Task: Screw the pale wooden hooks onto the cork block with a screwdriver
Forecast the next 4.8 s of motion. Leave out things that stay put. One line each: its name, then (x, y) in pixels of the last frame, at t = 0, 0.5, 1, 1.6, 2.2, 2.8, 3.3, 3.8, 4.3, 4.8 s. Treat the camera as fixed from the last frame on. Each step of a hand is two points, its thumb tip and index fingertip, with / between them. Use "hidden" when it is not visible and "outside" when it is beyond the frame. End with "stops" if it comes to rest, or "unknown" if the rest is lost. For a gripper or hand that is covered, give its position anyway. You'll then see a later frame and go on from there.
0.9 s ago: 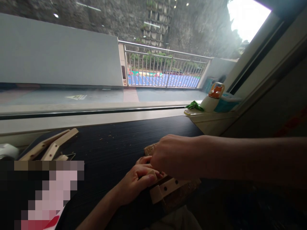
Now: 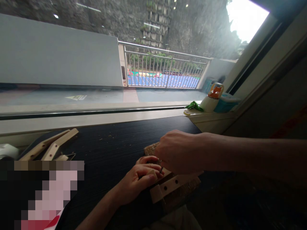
black-handled screwdriver: (161, 165) (163, 161) (165, 161) (164, 166) (163, 165) (170, 181) (167, 184) (169, 182) (177, 173) (171, 170)
left hand: (158, 176)/(164, 180) (152, 174)/(161, 178) (153, 175)/(162, 180) (152, 177)/(160, 185) (153, 176)/(160, 184) (154, 175)/(160, 184) (153, 175)/(160, 183) (153, 173)/(160, 182) (151, 176)/(160, 183) (153, 177)/(163, 182)
right hand: (164, 165)/(168, 166) (171, 161)/(169, 164) (173, 162)/(173, 164) (169, 167)/(171, 170) (170, 167)/(174, 170) (181, 205)/(177, 183) (174, 202)/(168, 183) (181, 199)/(171, 180) (189, 177)/(178, 174) (178, 172)/(177, 180)

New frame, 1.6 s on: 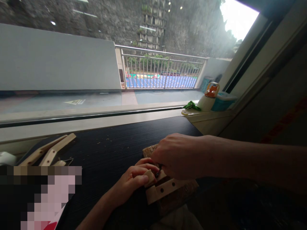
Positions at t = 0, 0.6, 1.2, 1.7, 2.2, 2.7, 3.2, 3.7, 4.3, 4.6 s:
black-handled screwdriver: (160, 167) (158, 166) (167, 182) (165, 185) (166, 183) (173, 173) (166, 171) (158, 162) (158, 161) (159, 164)
right hand: (165, 168)/(166, 171) (165, 168)/(170, 170) (180, 206)/(173, 183) (171, 203)/(165, 184) (178, 200)/(168, 181) (185, 177)/(173, 174) (172, 173)/(171, 181) (161, 163)/(165, 165) (161, 159)/(165, 162) (163, 162)/(163, 168)

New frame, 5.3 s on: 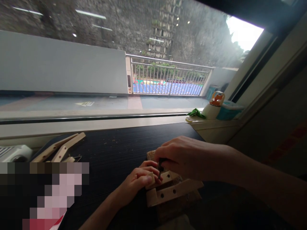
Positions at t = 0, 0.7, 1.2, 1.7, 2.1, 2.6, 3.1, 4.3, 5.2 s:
black-handled screwdriver: (161, 165) (162, 147) (169, 142) (173, 142) (171, 139) stops
left hand: (152, 180)/(162, 186) (156, 159)/(164, 166) (159, 153)/(165, 160) stops
right hand: (165, 164)/(166, 170) (159, 142)/(158, 142) (168, 137)/(160, 133) (174, 140)/(166, 141) (171, 137)/(167, 137) (168, 137)/(165, 137) (169, 135)/(168, 134) (166, 135)/(169, 136) (169, 136)/(169, 139)

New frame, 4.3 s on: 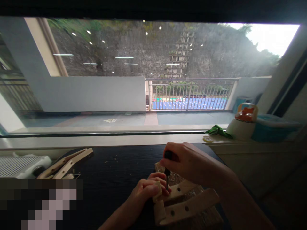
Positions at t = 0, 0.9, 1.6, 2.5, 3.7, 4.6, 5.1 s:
right hand: (163, 162)/(169, 163) (167, 164)/(166, 167) (167, 166)/(167, 168) (167, 161)/(165, 158) (167, 163)/(165, 160) (171, 158)/(166, 157) (171, 162)/(163, 159)

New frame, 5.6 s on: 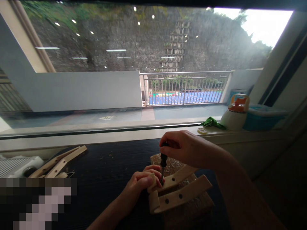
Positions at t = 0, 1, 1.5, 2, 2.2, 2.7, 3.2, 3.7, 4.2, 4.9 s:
left hand: (153, 180)/(161, 190) (153, 179)/(161, 190) (154, 178)/(162, 190) (152, 183)/(160, 180) (154, 187)/(163, 180) (154, 186)/(162, 181) stops
right hand: (162, 151)/(161, 150) (158, 150)/(157, 153) (156, 157)/(152, 153) (157, 147)/(161, 151) (158, 150)/(162, 156) (157, 156)/(162, 162) (156, 159)/(161, 159) (161, 157)/(166, 157) (160, 153)/(163, 155) (159, 152)/(159, 155)

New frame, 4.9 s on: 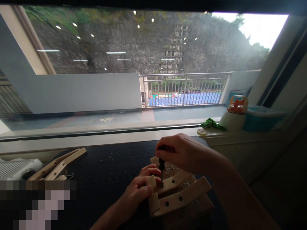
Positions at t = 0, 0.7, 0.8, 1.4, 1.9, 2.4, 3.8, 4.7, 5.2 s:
right hand: (158, 154)/(159, 157) (155, 151)/(158, 158) (154, 154)/(156, 158) (154, 158)/(156, 163) (155, 160)/(157, 164) (158, 155)/(155, 156) (156, 162)/(159, 166) (161, 155)/(163, 158) (161, 157)/(162, 159)

